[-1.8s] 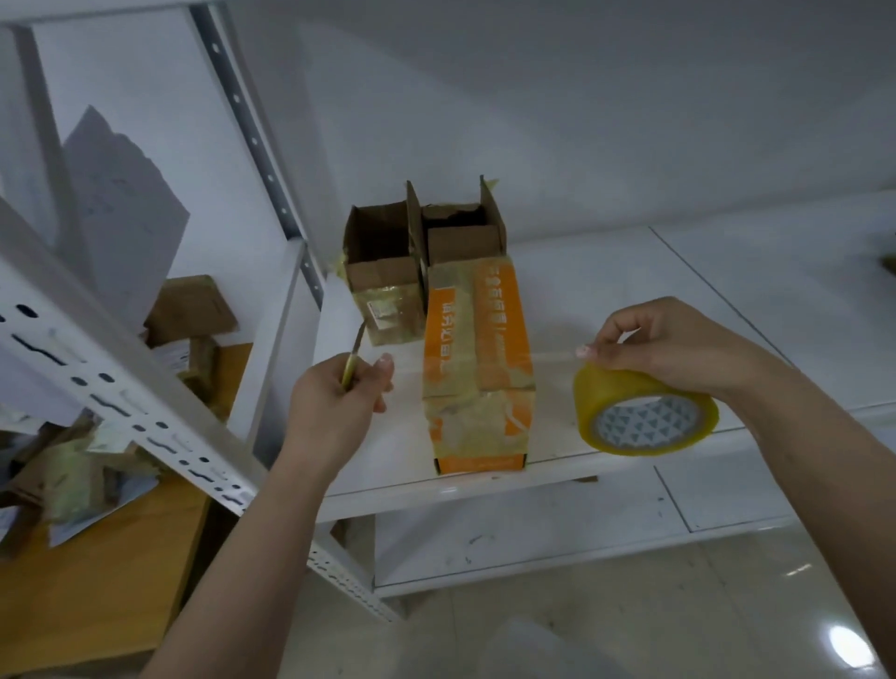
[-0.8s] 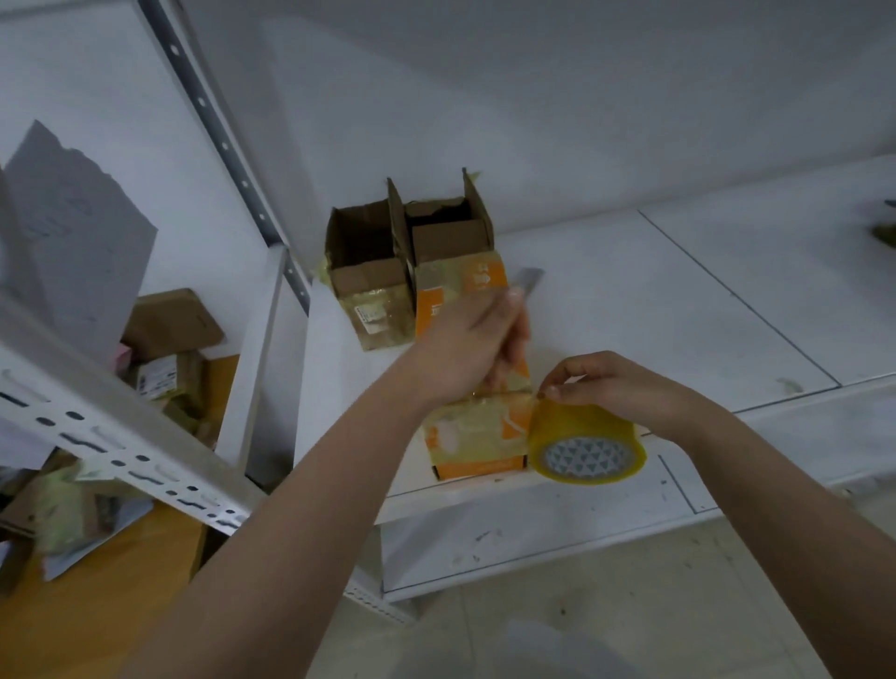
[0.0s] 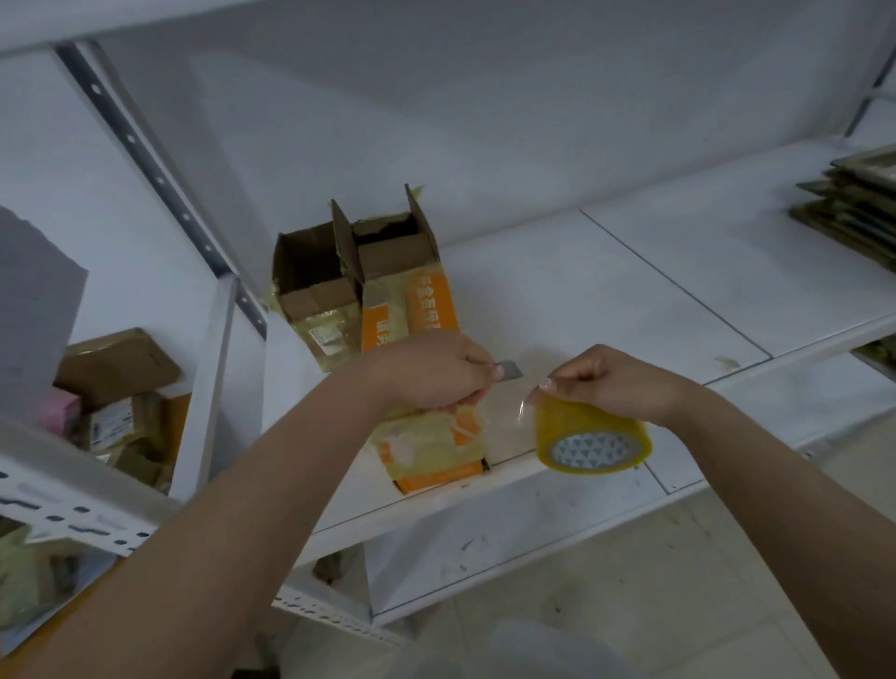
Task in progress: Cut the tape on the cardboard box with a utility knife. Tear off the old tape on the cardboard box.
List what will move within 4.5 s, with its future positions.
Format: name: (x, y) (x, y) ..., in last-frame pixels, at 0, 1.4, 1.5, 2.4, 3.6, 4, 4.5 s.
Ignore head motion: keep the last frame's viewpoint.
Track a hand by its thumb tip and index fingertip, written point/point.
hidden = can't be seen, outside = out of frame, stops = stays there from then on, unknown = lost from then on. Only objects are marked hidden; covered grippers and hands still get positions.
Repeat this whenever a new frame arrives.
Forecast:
yellowish packing tape roll: (592, 437) (580, 403) (574, 393) (584, 368) (552, 378) stops
yellow utility knife: (498, 372) (489, 331) (487, 323) (318, 409) (312, 472) stops
left hand: (501, 362)/(471, 398) (559, 323)/(512, 344) (543, 321)/(522, 351) (319, 420)/(322, 412) (414, 416)/(411, 387) (426, 408)/(427, 395) (380, 422)/(379, 399)
right hand: (538, 379)/(526, 397) (554, 329)/(538, 344) (545, 315)/(529, 334) (552, 396)/(557, 371) (435, 406)/(431, 371) (452, 403)/(437, 376) (452, 406)/(441, 373)

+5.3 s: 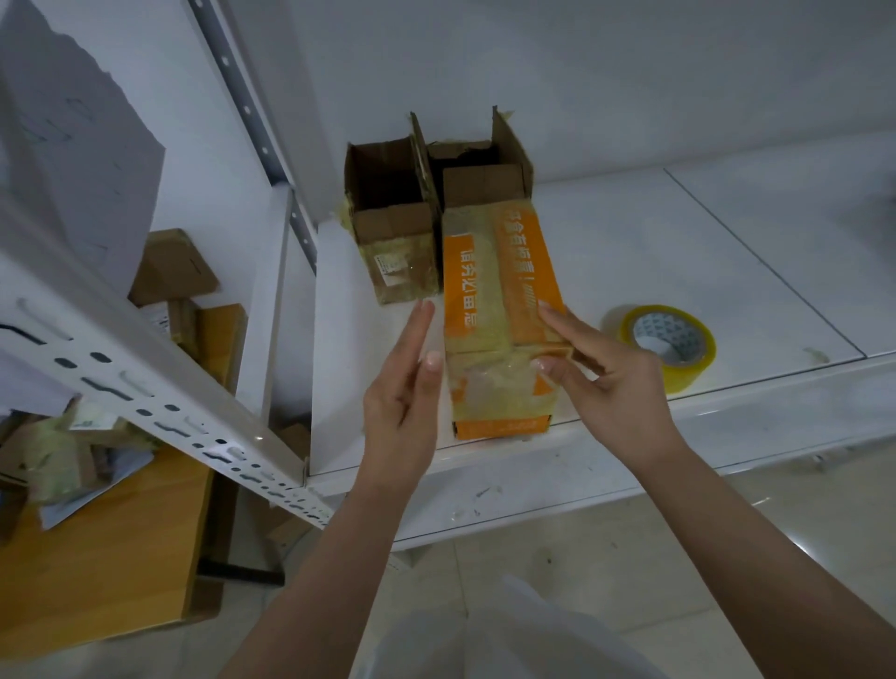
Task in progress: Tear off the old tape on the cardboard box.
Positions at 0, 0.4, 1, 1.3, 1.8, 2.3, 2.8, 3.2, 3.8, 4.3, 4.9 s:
orange printed cardboard box: (501, 319) (521, 334) (531, 354) (558, 371) (555, 363) (565, 384) (541, 367) (547, 407) (509, 356) (512, 359) (514, 350)
left hand: (435, 353)/(425, 303) (483, 280)/(507, 251) (469, 259)/(495, 248) (480, 252)/(509, 244) (506, 262)/(527, 253) (529, 299)/(541, 284) (483, 243)/(523, 253) (447, 216)/(503, 260) (466, 317)/(487, 298) (513, 432)/(502, 374) (500, 384)/(502, 358)
right hand: (538, 360)/(547, 298) (570, 311)/(577, 255) (682, 263)/(637, 216) (686, 260)/(606, 214) (623, 293)/(606, 249) (595, 308)/(584, 283) (578, 331)/(577, 275) (655, 464)/(608, 267) (540, 330)/(536, 315) (530, 418)/(540, 367) (535, 382)/(538, 349)

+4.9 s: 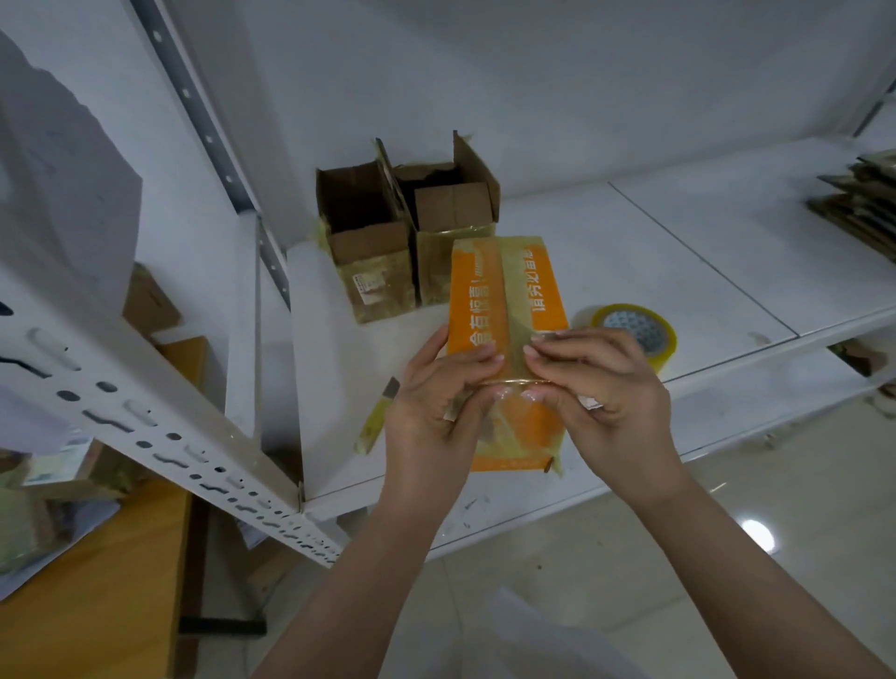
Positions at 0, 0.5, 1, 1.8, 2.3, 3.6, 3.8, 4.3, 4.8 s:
orange printed cardboard box: (507, 350) (505, 353) (520, 350) (513, 348) (526, 362) (513, 382) (514, 383) (489, 291) (542, 342)
left hand: (499, 383)/(498, 358) (497, 330)/(492, 303) (486, 294)/(472, 261) (456, 265)/(472, 249) (461, 273)/(482, 259) (480, 328)/(490, 309) (497, 325)/(502, 308) (404, 161)/(434, 178) (441, 178)/(461, 190)
right hand: (530, 378)/(528, 347) (539, 335)/(539, 316) (543, 309)/(554, 269) (581, 266)/(575, 221) (598, 270)/(560, 246) (509, 334)/(509, 329) (520, 321)/(520, 323) (556, 392)/(567, 267) (600, 296)/(609, 313)

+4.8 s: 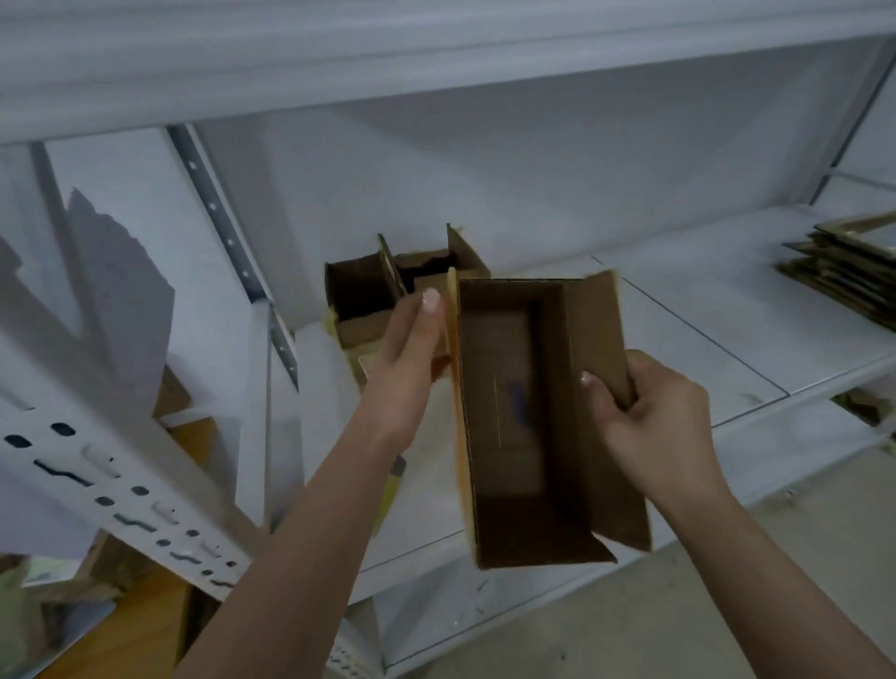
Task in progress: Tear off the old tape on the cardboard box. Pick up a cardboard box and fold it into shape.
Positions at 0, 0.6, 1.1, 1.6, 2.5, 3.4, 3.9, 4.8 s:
orange printed cardboard box: (539, 417) (488, 473) (529, 382) (606, 264) (505, 292) (495, 295) stops
left hand: (437, 288)/(455, 288) (464, 438)/(449, 400) (462, 358)/(477, 316) (502, 246)/(489, 236) (436, 295)/(441, 274) (684, 339)/(688, 311) outside outside/(841, 226)
right hand: (587, 375)/(598, 390) (519, 429)/(537, 432) (559, 422)/(573, 410) (667, 277)/(669, 273) (527, 257)/(533, 286) (740, 339)/(760, 310) outside outside

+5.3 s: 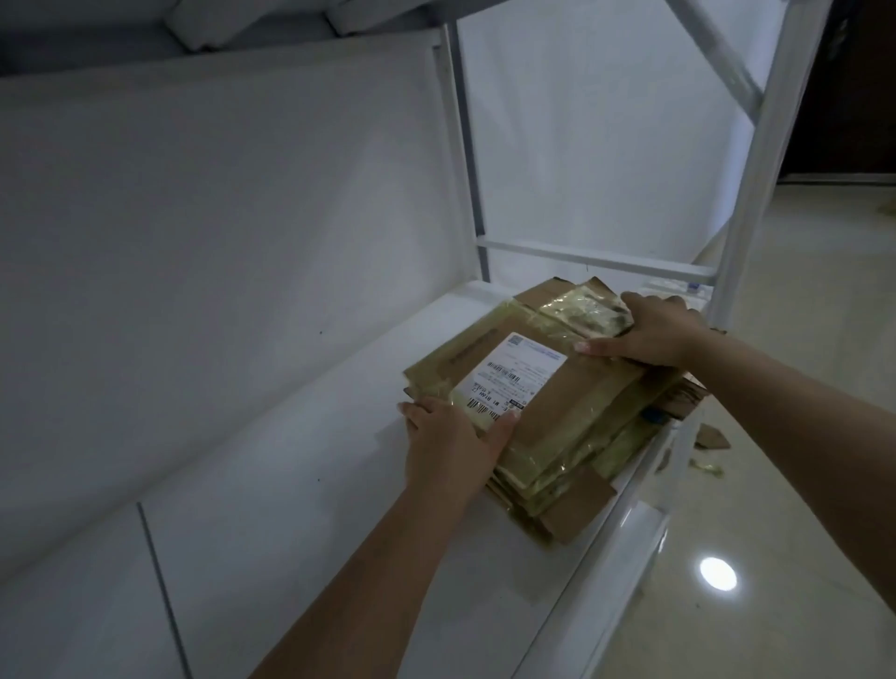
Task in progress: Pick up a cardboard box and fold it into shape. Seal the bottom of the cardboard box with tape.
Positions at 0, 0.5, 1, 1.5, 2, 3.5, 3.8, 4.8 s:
brown cardboard box with white shipping label: (525, 370) (522, 338) (180, 614) hidden hidden hidden hidden hidden
left hand: (516, 411)/(416, 396) (461, 378)/(390, 321) outside unknown
right hand: (573, 346)/(614, 317) (599, 307)/(646, 259) (338, 560)/(408, 452) unknown

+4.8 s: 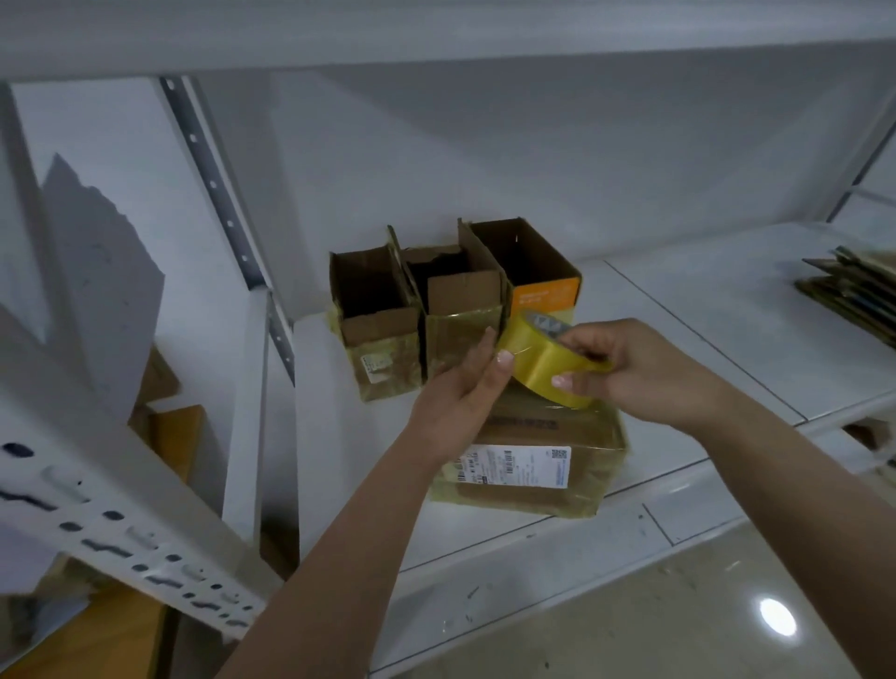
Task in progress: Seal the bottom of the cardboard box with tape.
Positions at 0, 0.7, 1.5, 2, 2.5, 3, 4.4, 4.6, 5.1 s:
yellowish packing tape roll: (550, 360) (558, 373) (552, 377) (546, 385) (547, 383) (551, 373) (676, 460) stops
yellow utility knife: (390, 504) (390, 504) (390, 504) hidden hidden hidden (385, 515) (403, 481) (601, 340)
left hand: (506, 351)/(498, 322) (457, 332)/(476, 318) (399, 365)/(426, 366) (426, 400)/(464, 409) (426, 424)/(445, 416) (547, 446)/(497, 332) (400, 454)/(380, 465) (385, 487)/(385, 486) (587, 336)/(596, 368)
right hand: (551, 380)/(543, 370) (542, 334)/(524, 349) (490, 332)/(509, 357) (479, 321)/(505, 344) (481, 312)/(506, 338) (565, 323)/(536, 340) (618, 396)/(631, 415) (617, 397)/(632, 414) (630, 402)/(621, 407)

